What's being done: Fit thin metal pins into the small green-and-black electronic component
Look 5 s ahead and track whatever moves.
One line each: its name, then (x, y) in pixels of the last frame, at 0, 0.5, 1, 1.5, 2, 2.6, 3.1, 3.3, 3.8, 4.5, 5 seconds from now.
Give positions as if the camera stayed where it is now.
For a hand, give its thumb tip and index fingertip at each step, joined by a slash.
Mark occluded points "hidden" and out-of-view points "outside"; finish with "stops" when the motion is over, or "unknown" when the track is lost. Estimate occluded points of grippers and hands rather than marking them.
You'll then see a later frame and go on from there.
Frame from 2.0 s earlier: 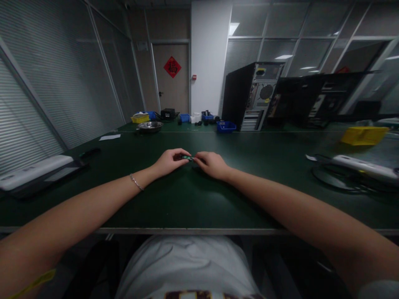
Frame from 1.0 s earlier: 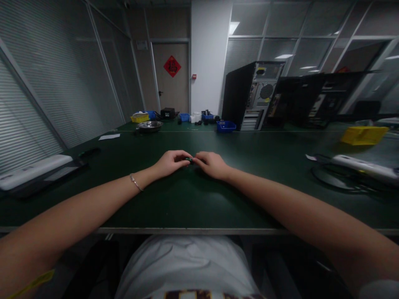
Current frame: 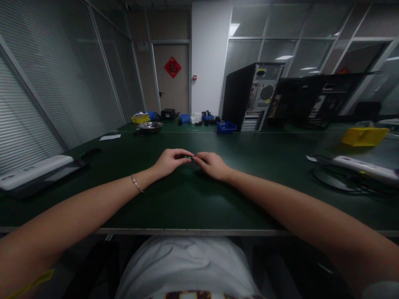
small green-and-black electronic component: (188, 157) (190, 157) (191, 157) (189, 153) (189, 154) (185, 152) (184, 153) (188, 152) (187, 155) (188, 152) (190, 168)
left hand: (191, 162)/(194, 156) (192, 161)/(194, 156) (192, 160)/(195, 155) (190, 153)/(192, 151) (191, 158)/(194, 149) (188, 156)/(188, 150) (188, 156)/(191, 151) (188, 156)/(193, 152) (188, 157)/(192, 153) (189, 155)/(191, 150) (194, 167)/(196, 172)
right hand: (195, 159)/(197, 165) (195, 159)/(196, 165) (195, 159)/(197, 165) (193, 158)/(190, 163) (194, 154)/(191, 158) (195, 154)/(195, 160) (194, 156)/(196, 162) (194, 155)/(195, 161) (194, 157)/(194, 163) (195, 154)/(194, 162) (197, 152)/(198, 160)

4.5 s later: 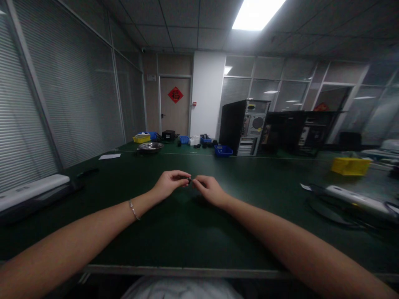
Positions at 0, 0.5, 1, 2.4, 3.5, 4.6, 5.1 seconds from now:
small green-and-black electronic component: (188, 179) (190, 196) (188, 194) (187, 186) stops
left hand: (189, 182)/(190, 177) (193, 195)/(195, 200) (192, 205)/(192, 193) (188, 194)/(192, 182) (190, 195)/(192, 183) (189, 188)/(192, 178) (189, 190)/(192, 182)
right hand: (194, 182)/(193, 189) (197, 179)/(197, 186) (195, 186)/(195, 189) (196, 197)/(194, 192) (193, 189)/(191, 183) (192, 190)/(188, 180) (193, 186)/(191, 180)

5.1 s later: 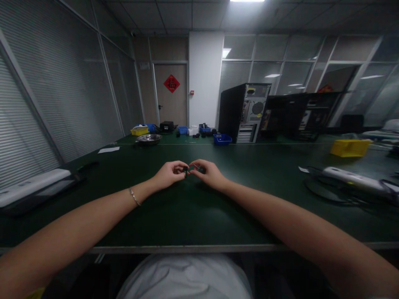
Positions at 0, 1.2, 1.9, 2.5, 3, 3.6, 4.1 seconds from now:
small green-and-black electronic component: (186, 170) (180, 165) (182, 165) (187, 167) (189, 163) (191, 164) (193, 167)
left hand: (187, 176)/(190, 169) (184, 169)/(182, 164) (186, 167)/(187, 165) (188, 169)/(191, 167) (190, 164)/(193, 161) (189, 164)/(194, 163) (192, 168)/(195, 167)
right hand: (191, 173)/(189, 167) (187, 176)/(189, 173) (195, 160)/(200, 166) (204, 156)/(204, 168) (202, 155)/(201, 168) (198, 165)/(198, 167) (198, 167)/(197, 168)

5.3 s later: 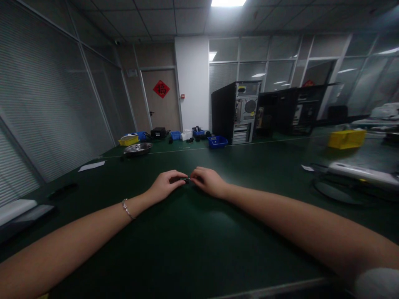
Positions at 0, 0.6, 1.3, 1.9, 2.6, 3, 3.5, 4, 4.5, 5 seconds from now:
thin metal pin: (190, 179) (189, 180) (189, 180) (187, 178) (185, 185) (185, 185) (183, 186) (184, 178) (184, 179) hidden
left hand: (185, 182)/(188, 178) (183, 183)/(188, 179) (184, 184)/(188, 179) (182, 178)/(184, 173) (182, 178)/(184, 174) (182, 179)/(184, 171) (183, 177)/(182, 177) (180, 174)/(182, 174) (182, 181)/(185, 177) (184, 179)/(186, 173)
right hand: (193, 181)/(191, 181) (192, 182)/(190, 182) (192, 182)/(191, 183) (191, 180)/(189, 181) (190, 188)/(184, 184) (190, 188)/(183, 182) (189, 188)/(183, 187) (190, 180)/(186, 181) (189, 181)/(185, 182) (190, 177)/(186, 177)

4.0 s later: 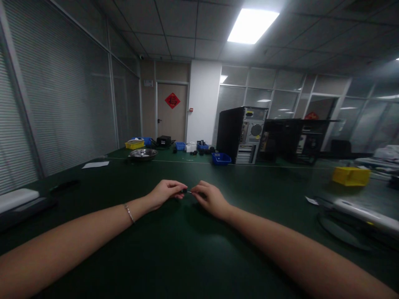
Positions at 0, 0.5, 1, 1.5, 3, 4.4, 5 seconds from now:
thin metal pin: (190, 192) (190, 193) hidden hidden (196, 196) (193, 202) (194, 200)
left hand: (186, 187)/(187, 187) (187, 194)/(190, 191) (190, 193)/(192, 187) (189, 192)/(189, 186) (189, 204)/(190, 196) (188, 199)/(192, 188) (187, 200)/(192, 188)
right hand: (195, 195)/(191, 195) (194, 196)/(190, 196) (196, 192)/(191, 191) (194, 191)/(190, 191) (199, 201)/(195, 198) (193, 208)/(190, 203) (194, 208)/(191, 201)

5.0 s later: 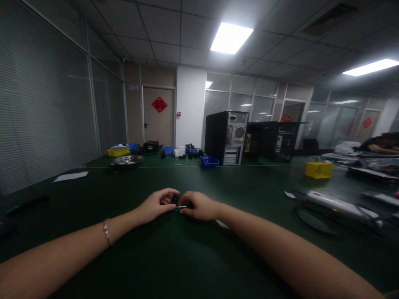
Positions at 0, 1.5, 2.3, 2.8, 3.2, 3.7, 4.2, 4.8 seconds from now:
thin metal pin: (182, 207) (182, 203) (182, 195) (180, 197) (180, 195) hidden hidden hidden
right hand: (182, 215)/(179, 208) (182, 211)/(182, 202) (179, 201)/(180, 193) (178, 203)/(178, 195) (178, 203)/(178, 194) (179, 205)/(178, 196) (177, 208)/(173, 199) (177, 210)/(174, 201)

